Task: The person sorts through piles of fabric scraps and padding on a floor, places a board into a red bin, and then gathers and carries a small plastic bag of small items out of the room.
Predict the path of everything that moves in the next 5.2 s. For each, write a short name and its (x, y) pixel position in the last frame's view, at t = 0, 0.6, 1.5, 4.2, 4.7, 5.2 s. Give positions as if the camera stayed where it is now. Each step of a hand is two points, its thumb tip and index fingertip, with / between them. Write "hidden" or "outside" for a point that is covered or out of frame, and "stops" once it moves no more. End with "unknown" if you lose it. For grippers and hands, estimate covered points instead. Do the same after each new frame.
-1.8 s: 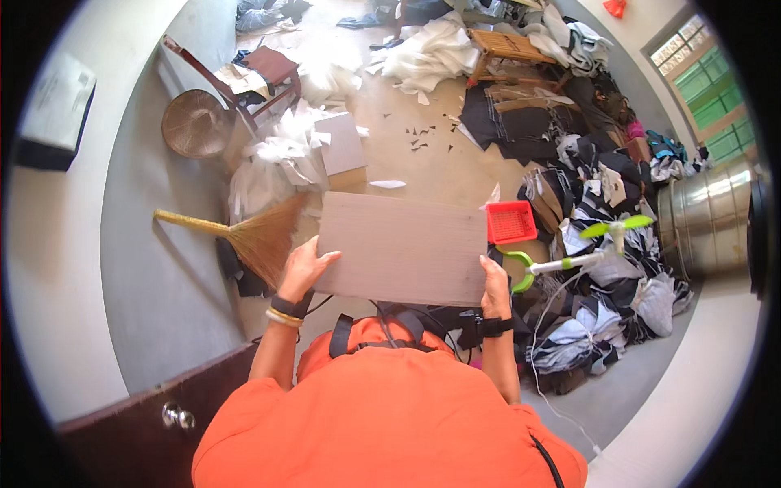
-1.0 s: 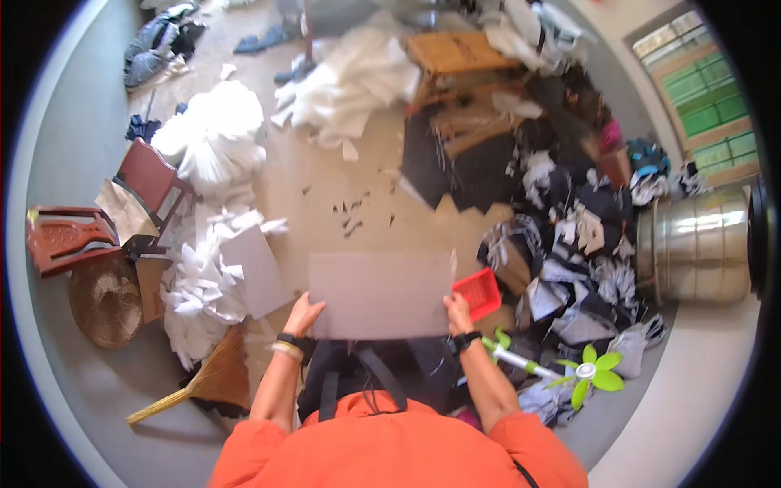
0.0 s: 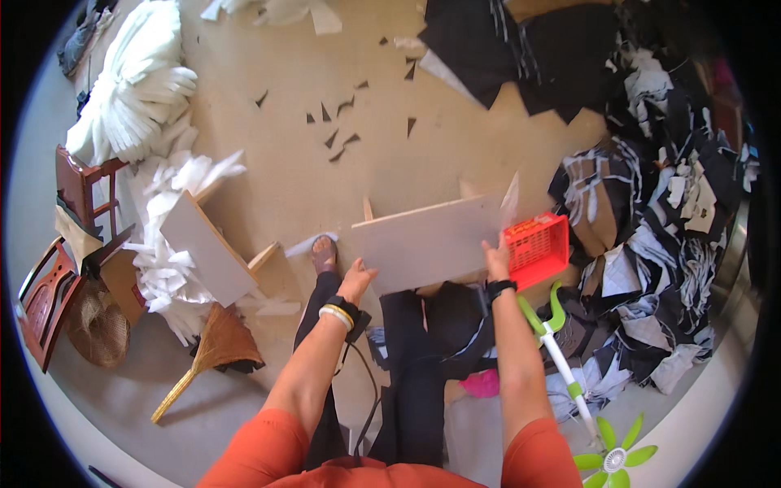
small wooden stool with board top: (427, 242) (445, 269) stops
left hand: (378, 267)/(367, 258) (208, 418)/(211, 372) unknown
right hand: (483, 236)/(493, 227) (315, 445)/(303, 402) unknown

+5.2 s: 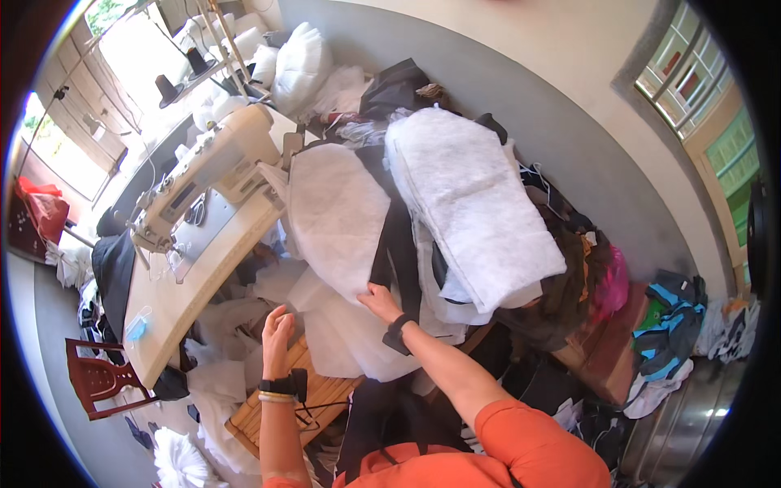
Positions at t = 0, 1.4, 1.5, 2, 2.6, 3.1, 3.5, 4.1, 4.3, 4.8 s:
stack of white padded fabric panels: (470, 207) (526, 177) (522, 217) (486, 231) (475, 221) (481, 202) (475, 211) (484, 196) (492, 199) (547, 200)
black and white padded fabric panels: (348, 220) (352, 202) (352, 202) (352, 202) (352, 202) (352, 202) (352, 202) (352, 202) (352, 202) (387, 213)
left hand: (286, 314)/(286, 305) (426, 93)/(441, 93) (460, 164)/(470, 161) (476, 250)/(479, 239) (491, 265)/(488, 254) (509, 220)/(504, 209) (444, 243)/(417, 243) (475, 226)/(473, 215) (483, 222)/(483, 210) (400, 248)/(363, 256)
right hand: (355, 296)/(357, 287) (573, 137)/(567, 102) (564, 203)/(569, 158) (625, 222)/(616, 200) (460, 181)/(463, 152) (500, 96)/(508, 72) (443, 183)/(444, 168) (454, 211)/(472, 179) (471, 198)/(480, 180) (544, 175)/(541, 167)

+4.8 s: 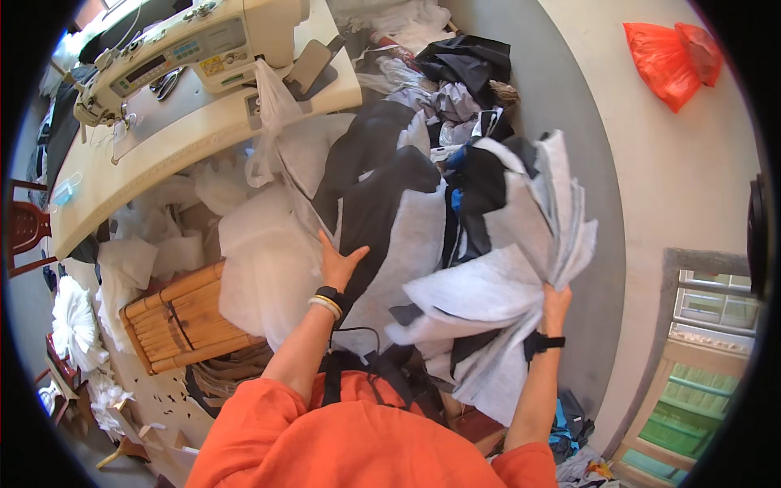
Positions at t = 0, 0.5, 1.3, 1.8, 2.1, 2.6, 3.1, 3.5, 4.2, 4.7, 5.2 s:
stack of white padded fabric panels: (525, 274) (539, 275) (421, 227) (419, 227) (418, 227) (421, 224) (457, 238) (505, 249) (455, 235) (468, 240) (428, 227)
black and white padded fabric panels: (372, 226) (419, 185) (335, 192) (335, 192) (335, 192) (335, 192) (377, 185) (423, 176) (370, 190) (380, 195) (300, 154)
white padding sheets: (269, 268) (269, 268) (269, 268) (261, 270) (227, 281) stops
left hand: (362, 244)/(319, 226) (412, 222)/(409, 228) (285, 255)/(250, 266) (262, 273)/(257, 273) (224, 306)/(208, 296) (291, 251)/(275, 241) (395, 233)/(387, 223) (454, 239)/(445, 226) (356, 229)/(361, 225) (388, 242)/(391, 240) (354, 275)/(368, 268)
right hand: (547, 280)/(550, 269) (567, 287)/(577, 278) (429, 242)/(448, 221) (433, 238)/(447, 221) (430, 238)/(441, 221) (424, 240)/(439, 221) (464, 252)/(473, 242) (506, 263)/(507, 255) (450, 258)/(458, 249) (469, 271)/(476, 262) (418, 348)/(434, 325)

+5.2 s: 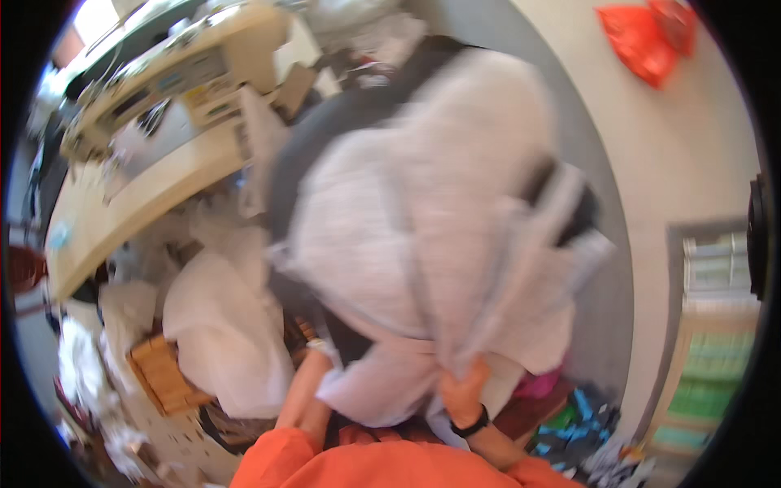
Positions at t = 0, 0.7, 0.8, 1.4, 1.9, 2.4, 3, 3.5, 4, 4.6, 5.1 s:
stack of white padded fabric panels: (439, 244) (314, 273) (312, 275) (301, 274) (288, 263) (257, 255) (245, 267) (251, 266) (252, 265) (268, 270) (278, 249)
black and white padded fabric panels: (299, 183) (235, 325) stops
folded black fabric with white padding: hidden (452, 264) (452, 264) (452, 264) (417, 236) (351, 267) (391, 221) stops
knotted clear plastic bag of small items: hidden hidden hidden hidden hidden hidden (432, 168) (432, 168) (429, 174) (454, 214) (470, 202)
dark navy cloth: hidden hidden hidden (451, 196) (451, 196) (451, 196) (451, 196) (431, 210) (447, 210) stops
left hand: (368, 301)/(381, 292) (210, 306)/(196, 298) (226, 298)/(211, 277) (311, 310)/(299, 280) (298, 307)/(290, 280) (298, 302)/(298, 273) (327, 313)/(314, 289) (330, 308)/(319, 286) (335, 306)/(324, 283) (336, 302)/(327, 276) (342, 292)/(339, 263)
right hand: (442, 368)/(456, 343) (301, 312)/(317, 290) (300, 312)/(316, 290) (461, 306)/(481, 304) (409, 271)/(408, 276) (303, 296)/(300, 292) (401, 237)/(396, 228) (437, 235)/(436, 227) (428, 179)/(428, 167) (460, 230)/(457, 230) (485, 214)/(477, 205)

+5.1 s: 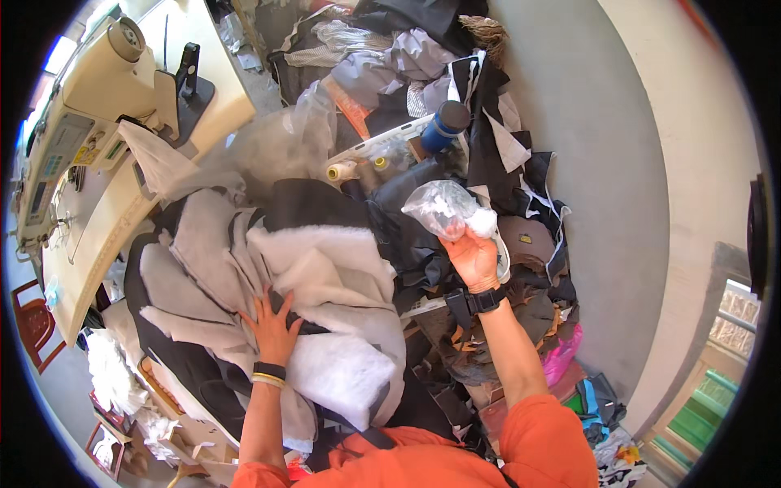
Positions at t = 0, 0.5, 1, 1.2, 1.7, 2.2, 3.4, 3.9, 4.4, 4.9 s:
stack of white padded fabric panels: (226, 281) (219, 292) (241, 306) stops
knotted clear plastic bag of small items: (447, 210) (432, 258) (396, 339) (376, 373) (331, 425) (310, 438) (408, 405) (382, 410) (369, 416) (339, 414)
left hand: (299, 320)/(290, 290) (301, 322)/(291, 295) (362, 350)/(356, 320) (367, 375)/(370, 357) (323, 423)/(329, 407) (308, 443)/(309, 422) (394, 414)/(384, 371) (374, 424)/(356, 371) (364, 431)/(345, 371) (317, 386)/(322, 351)
right hand: (470, 224)/(461, 206) (462, 262)/(450, 236) (422, 306)/(405, 290) (403, 332)/(387, 315) (365, 387)/(351, 366) (357, 407)/(343, 384) (441, 374)/(427, 337) (402, 412)/(417, 346) (393, 412)/(403, 361) (369, 412)/(352, 390)

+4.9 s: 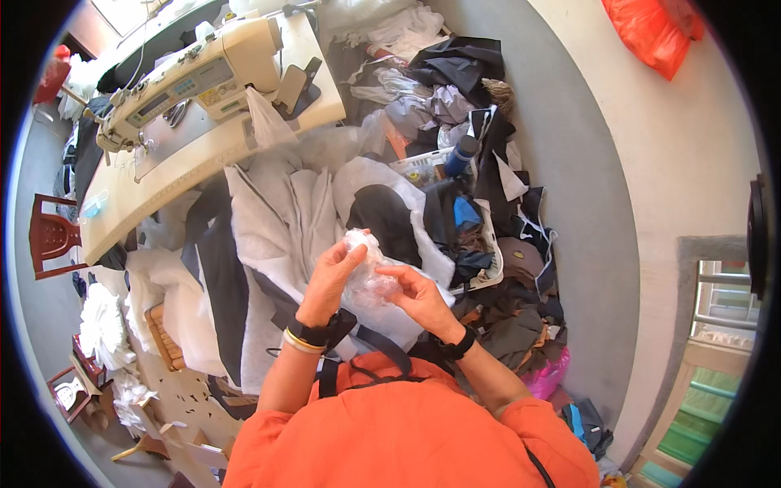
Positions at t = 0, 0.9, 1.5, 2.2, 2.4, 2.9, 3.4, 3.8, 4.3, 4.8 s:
folded black fabric with white padding: (384, 213) (384, 213) (384, 213) (391, 212) (382, 204) (380, 192) (347, 191) (356, 189) stops
knotted clear plastic bag of small items: (369, 271) (362, 281) (327, 298) (362, 255) (406, 237) (354, 249) (356, 243) (362, 243) stops
small crumpled clear plastic packet: hidden hidden hidden hidden hidden (420, 162) (420, 162) (420, 162) (429, 169) (448, 180)
left hand: (359, 248)/(365, 235) (357, 280)/(354, 256) (329, 308)/(327, 279) (377, 243)/(373, 231) (413, 230)/(408, 220) (358, 230)/(353, 225) (361, 223)/(356, 217) (365, 223)/(360, 218) (366, 223)/(361, 217) (372, 219)/(362, 207)
right hand: (385, 293)/(379, 268) (376, 285)/(372, 267) (336, 306)/(338, 289) (412, 248)/(438, 225) (356, 260)/(363, 237) (421, 211)/(426, 200) (365, 236)/(363, 231) (424, 164)/(426, 156) (430, 172)/(431, 171) (458, 182)/(450, 179)

